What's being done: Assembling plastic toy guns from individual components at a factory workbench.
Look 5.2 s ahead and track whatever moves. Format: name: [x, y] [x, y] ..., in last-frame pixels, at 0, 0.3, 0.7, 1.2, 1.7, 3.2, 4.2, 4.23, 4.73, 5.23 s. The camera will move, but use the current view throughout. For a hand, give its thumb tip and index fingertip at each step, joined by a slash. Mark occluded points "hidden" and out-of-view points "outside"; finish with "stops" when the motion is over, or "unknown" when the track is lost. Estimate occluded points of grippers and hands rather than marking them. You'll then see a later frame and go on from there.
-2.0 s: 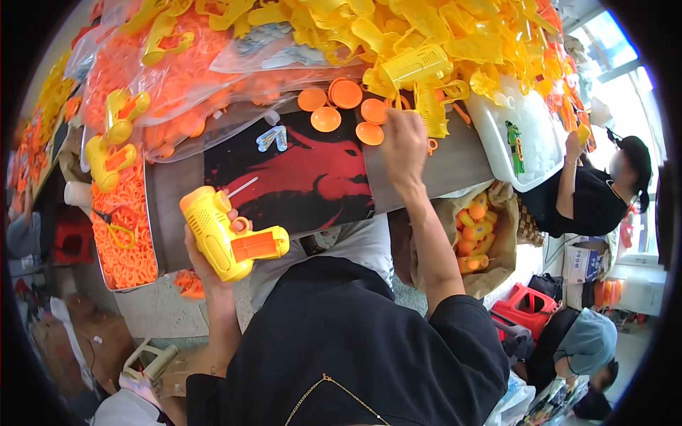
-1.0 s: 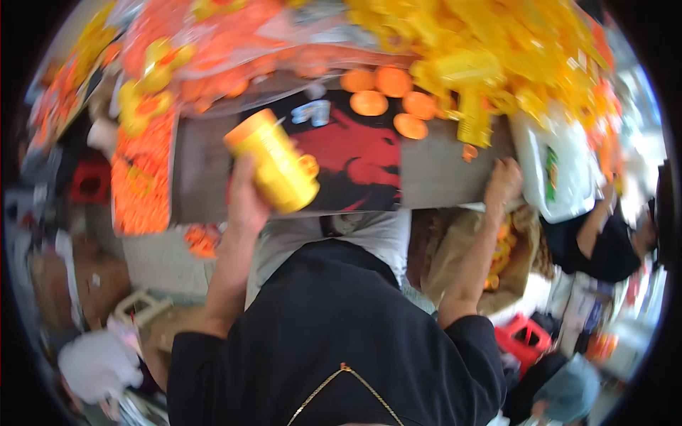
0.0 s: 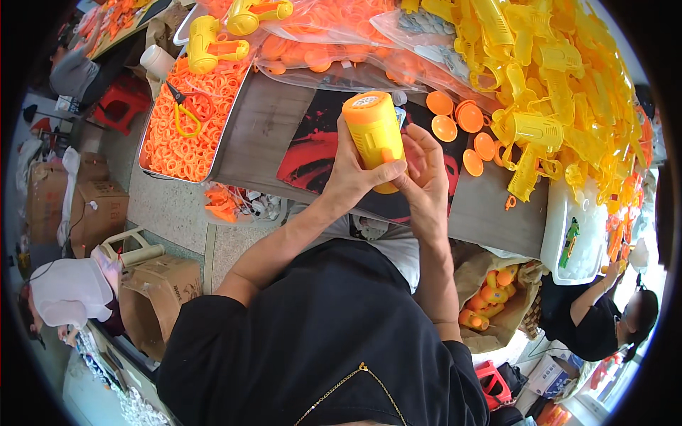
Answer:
yellow toy gun with orange trim: [376, 138] [364, 133] [358, 150] [370, 159] [391, 169] [266, 171] [271, 153] [273, 152] [301, 131] [331, 156]
large orange dome cap: [444, 128] [444, 128] [444, 128] [436, 128] [409, 166] [253, 156] [258, 135] [259, 133] [287, 108] [328, 127]
small orange end cap: hidden hidden hidden hidden hidden hidden [365, 81] [364, 81] [363, 132] [398, 148]
left hand: [403, 165]/[371, 112] [386, 150]/[358, 113] [348, 172]/[374, 125] [367, 187]/[362, 127] [396, 193]/[404, 141] [280, 184]/[244, 146] [286, 161]/[248, 124] [287, 159]/[249, 124] [313, 142]/[275, 95] [343, 166]/[325, 112]
right hand: [388, 166]/[411, 131] [372, 162]/[386, 129] [373, 176]/[388, 133] [447, 133]/[447, 128] [423, 151]/[415, 143] [348, 79]/[357, 52] [368, 81]/[371, 76] [367, 84]/[370, 78] [364, 141]/[364, 126] [401, 149]/[384, 127]

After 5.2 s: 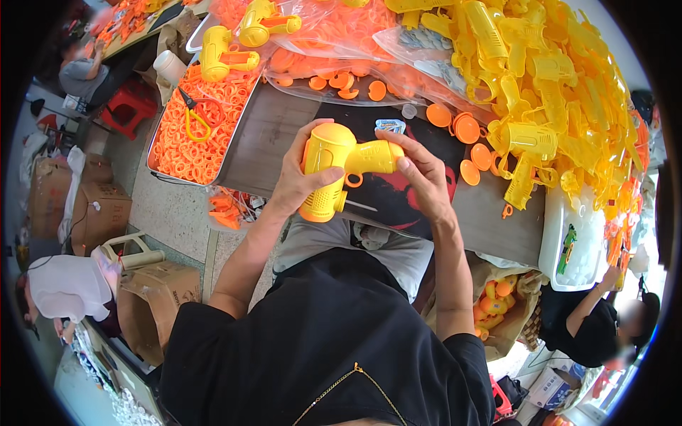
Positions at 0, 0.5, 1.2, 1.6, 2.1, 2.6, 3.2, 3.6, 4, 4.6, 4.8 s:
yellow toy gun with orange trim: [336, 163] [365, 174] [333, 184] [309, 186] [301, 184] [302, 189] [293, 184] [315, 160] [343, 166] [362, 159] [353, 158]
large orange dome cap: [334, 135] [366, 155] [332, 224] [318, 225] [311, 222] [312, 226] [305, 221] [319, 203] hidden hidden hidden
small orange end cap: [399, 157] [421, 179] [390, 203] [371, 196] [361, 192] [358, 197] [352, 188] [378, 176] [394, 202] [391, 216] [371, 226]
thin orange ring: hidden hidden hidden hidden hidden hidden hidden [371, 116] [366, 141] [375, 152] [378, 159]
left hand: [346, 172]/[330, 122] [373, 197]/[362, 138] [332, 157]/[335, 149] [298, 162]/[303, 153] [292, 164]/[295, 153] [293, 168]/[294, 156] [282, 164]/[282, 151] [306, 140]/[308, 128] [344, 150]/[341, 128] [386, 158]/[346, 100] [376, 153]/[346, 112]
right hand: [401, 157]/[386, 136] [410, 131]/[374, 144] [406, 159]/[404, 160] [385, 77]/[385, 70] [372, 43]/[380, 40] [361, 56]/[368, 53] [346, 47]/[354, 47] [367, 110]/[360, 111] [376, 143]/[372, 144] [384, 156]/[387, 139] [373, 158]/[366, 139]

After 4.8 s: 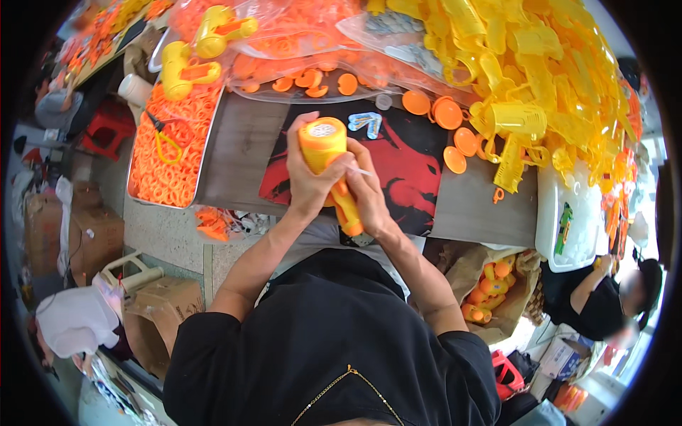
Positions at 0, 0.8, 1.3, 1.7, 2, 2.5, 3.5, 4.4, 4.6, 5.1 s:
yellow toy gun with orange trim: [328, 162] [349, 166] [354, 169] [357, 171] [347, 174] [353, 171] [363, 167] stops
small orange end cap: [354, 230] [320, 216] [325, 220] [332, 221] [342, 221] [329, 222] [333, 216] stops
thin orange ring: [354, 160] [373, 182] [378, 187] [383, 186] [381, 186] [378, 186] [386, 183] stops
orange oval trim loop: hidden hidden [408, 156] [408, 143] [349, 156] [347, 166] [356, 159] stops
blue oval label plate: hidden hidden hidden hidden hidden [361, 118] [361, 118] [383, 119] [389, 134] [398, 159]
left hand: [351, 154]/[315, 114] [333, 184]/[335, 139] [337, 177]/[335, 146] [341, 176]/[341, 147] [349, 175]/[346, 146] [332, 167]/[334, 150] [346, 166]/[345, 150] [374, 123]/[375, 108] [379, 138]/[382, 120] [349, 169]/[348, 154]
right hand: [349, 160]/[341, 139] [431, 130]/[433, 129] [408, 161]/[416, 154] [409, 150]/[414, 146] [356, 156]/[361, 152] [381, 120]/[380, 114] [411, 131]/[414, 126] [402, 124]/[407, 113] [402, 133]/[407, 134] [413, 158]/[419, 160]

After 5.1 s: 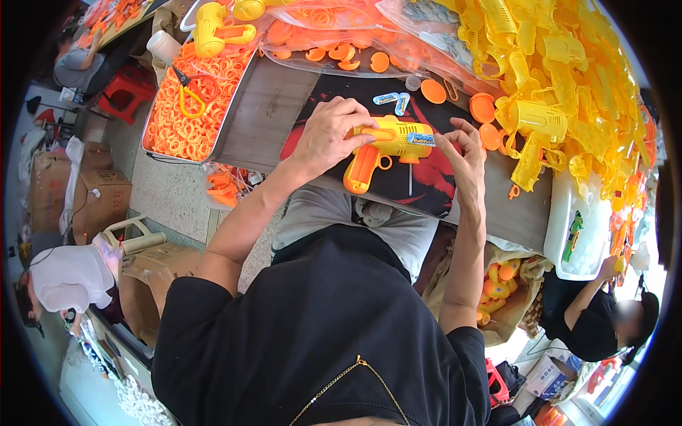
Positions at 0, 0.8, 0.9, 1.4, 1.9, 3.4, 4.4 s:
yellow toy gun with orange trim: [388, 143] [373, 146] [373, 142] [380, 144] [365, 127] [370, 141] [387, 139]
large orange dome cap: hidden hidden hidden hidden [364, 99] [399, 134] hidden
small orange end cap: [355, 189] [355, 188] [354, 189] [355, 188] [368, 165] [394, 186] [406, 183]
thin orange ring: [409, 161] [409, 160] [409, 160] [410, 160] hidden [337, 163] hidden
orange oval trim loop: [451, 91] [451, 91] [451, 91] [451, 91] [451, 91] hidden [390, 133]
blue oval label plate: [420, 138] [381, 134] [379, 134] [378, 135] hidden hidden hidden
blue oval label plate: [386, 98] [386, 98] [386, 98] [386, 98] [386, 98] [386, 98] [424, 136]
left hand: [370, 142]/[371, 127] [369, 144]/[375, 129] [369, 145]/[375, 129] [369, 144]/[376, 129] [358, 148]/[359, 106] [372, 138]/[363, 118] [383, 142]/[378, 127]
right hand: [435, 139]/[440, 143] [397, 151]/[382, 137] [392, 150]/[382, 132] [390, 133]/[392, 119] [388, 130]/[385, 105] [413, 95]/[415, 92] [436, 137]/[441, 138]

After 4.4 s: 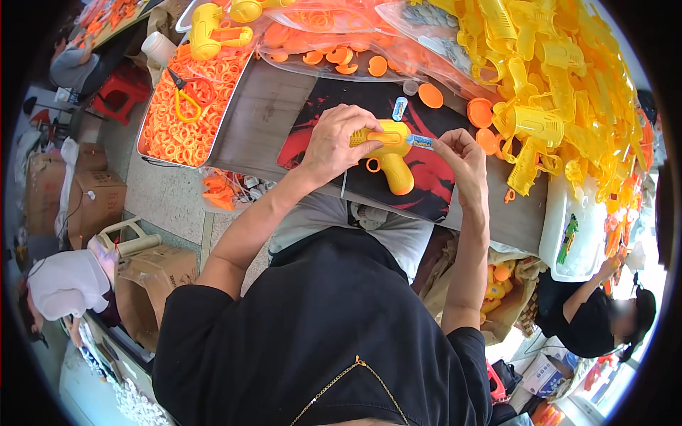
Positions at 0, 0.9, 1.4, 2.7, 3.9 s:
blue oval label plate: [421, 142] [384, 137] [381, 138] [378, 139] hidden
left hand: [380, 147]/[375, 132] [369, 146]/[367, 131] [369, 147]/[373, 131] [360, 148]/[366, 128] [406, 211]/[425, 195]
right hand: [433, 142]/[437, 143] [402, 154]/[399, 138] [397, 137]/[395, 125] [382, 149]/[390, 120] [496, 224]/[499, 219]

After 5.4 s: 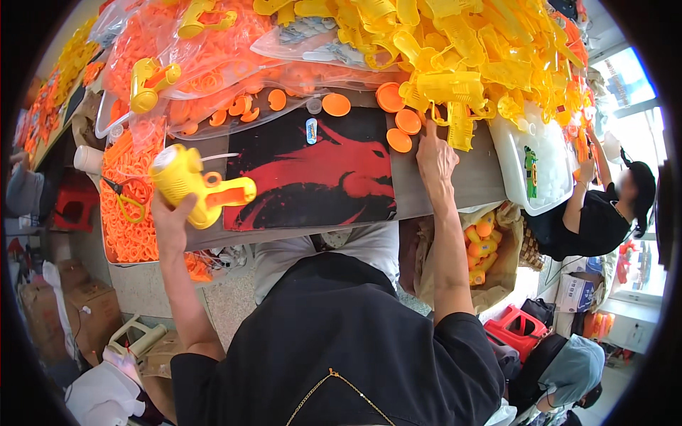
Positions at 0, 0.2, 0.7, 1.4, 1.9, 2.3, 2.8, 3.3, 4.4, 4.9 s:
yellow toy gun with orange trim: [194, 186] [226, 187] [316, 166] [318, 164] [323, 190] [334, 210] [235, 215] [233, 215] [250, 200] [248, 198]
orange muzzle collar: hidden hidden [440, 142] [344, 146] [352, 179] [362, 209] [224, 174] [209, 182] [233, 168] [232, 168]
yellow gun half shell: [445, 88] [406, 141] [408, 170] [408, 170] [408, 170] [408, 170] [408, 170] [408, 170] [349, 101] [149, 7]
yellow gun half shell: hidden [406, 97] [406, 97] [406, 97] [406, 97] [406, 97] [406, 89] [422, 87] hidden hidden
left hand: [187, 197]/[172, 174] [242, 197]/[220, 163] [322, 191]/[309, 135] [326, 190]/[319, 133] [327, 207]/[347, 149] [340, 228]/[358, 185] [247, 210]/[217, 163] [231, 207]/[198, 175] [250, 185]/[226, 166] [249, 185]/[227, 167]
right hand: [424, 140]/[429, 126] [423, 154]/[433, 153] [428, 168]/[432, 148] [354, 168]/[343, 125] [369, 160]/[348, 130] [335, 166]/[320, 170] [395, 109]/[420, 84] [429, 110]/[427, 94] [388, 129]/[379, 105] outside

